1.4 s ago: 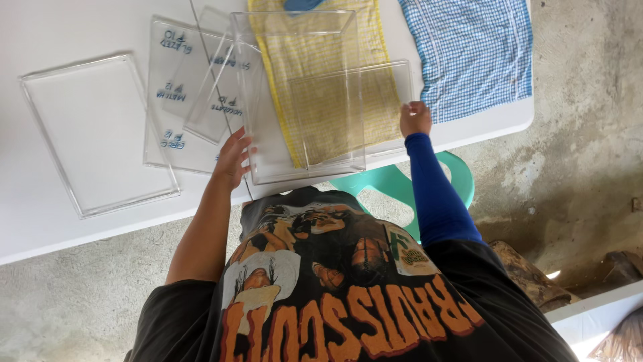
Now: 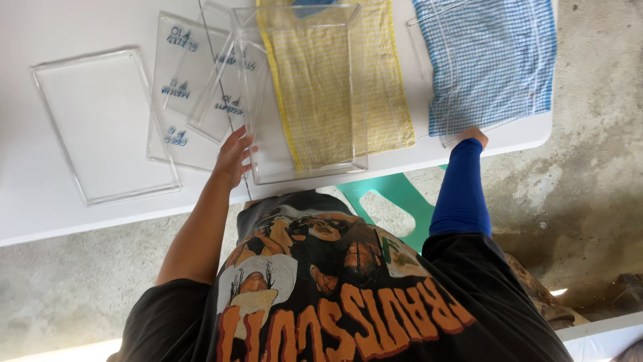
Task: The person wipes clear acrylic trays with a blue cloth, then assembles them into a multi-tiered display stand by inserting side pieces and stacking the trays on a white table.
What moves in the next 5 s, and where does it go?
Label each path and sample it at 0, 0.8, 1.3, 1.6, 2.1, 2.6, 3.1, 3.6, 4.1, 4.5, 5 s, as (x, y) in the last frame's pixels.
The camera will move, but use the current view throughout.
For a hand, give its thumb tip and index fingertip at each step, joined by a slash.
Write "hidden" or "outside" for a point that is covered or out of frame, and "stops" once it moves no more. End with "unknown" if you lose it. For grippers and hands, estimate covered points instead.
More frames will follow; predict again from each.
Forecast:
clear acrylic box: (299, 93) (340, 82) (322, 91) (322, 91) (322, 91) (322, 91) (322, 91) (283, 86) (279, 82) (296, 87) (290, 96)
plain clear acrylic panel: (458, 76) (401, 77) stops
shallow clear acrylic tray: (106, 126) (106, 126) (106, 126) (106, 126) (90, 136) (47, 102) (92, 167) (93, 183) (111, 225) (124, 205) (138, 174)
left hand: (250, 140)/(247, 130) (297, 129)/(289, 116) (231, 153)/(227, 155) (196, 196)/(180, 188) (148, 165)/(140, 165) outside outside outside/(7, 149) (5, 199)/(37, 205) (15, 188)/(50, 180) (29, 146)/(60, 137)
right hand: (479, 123)/(487, 130) (402, 104)/(404, 85) (390, 112)/(410, 90) (342, 181)/(344, 180) (316, 203)/(322, 197) (355, 246)/(373, 242) (302, 162)/(301, 153) (266, 174)/(267, 163) (263, 173)/(257, 154) (344, 112)/(354, 104) (356, 123)/(357, 141)

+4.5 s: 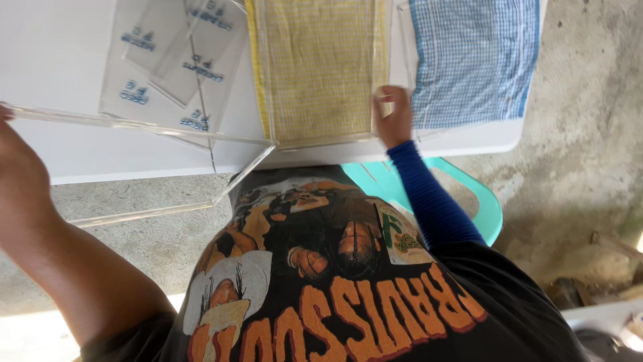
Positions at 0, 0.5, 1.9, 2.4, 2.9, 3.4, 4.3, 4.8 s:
clear acrylic box: (327, 62) (313, 72) (317, 71) (310, 82) (310, 82) (310, 82) (308, 81) (303, 71)
shallow clear acrylic tray: (116, 169) (137, 135) (116, 124) (139, 138) (150, 118) (116, 100) (122, 108) (122, 108)
left hand: outside/(29, 126) (12, 79)/(51, 74) (19, 40)/(52, 88) (65, 40)/(85, 77) (176, 14)/(171, 33) (162, 42)/(143, 24) (217, 102)/(202, 73) (188, 70)/(199, 70)
right hand: (370, 98)/(380, 91) (377, 112)/(369, 131) outside outside outside/(301, 11) (338, 37)/(341, 27) (374, 111)/(397, 66) (386, 82)/(396, 64)

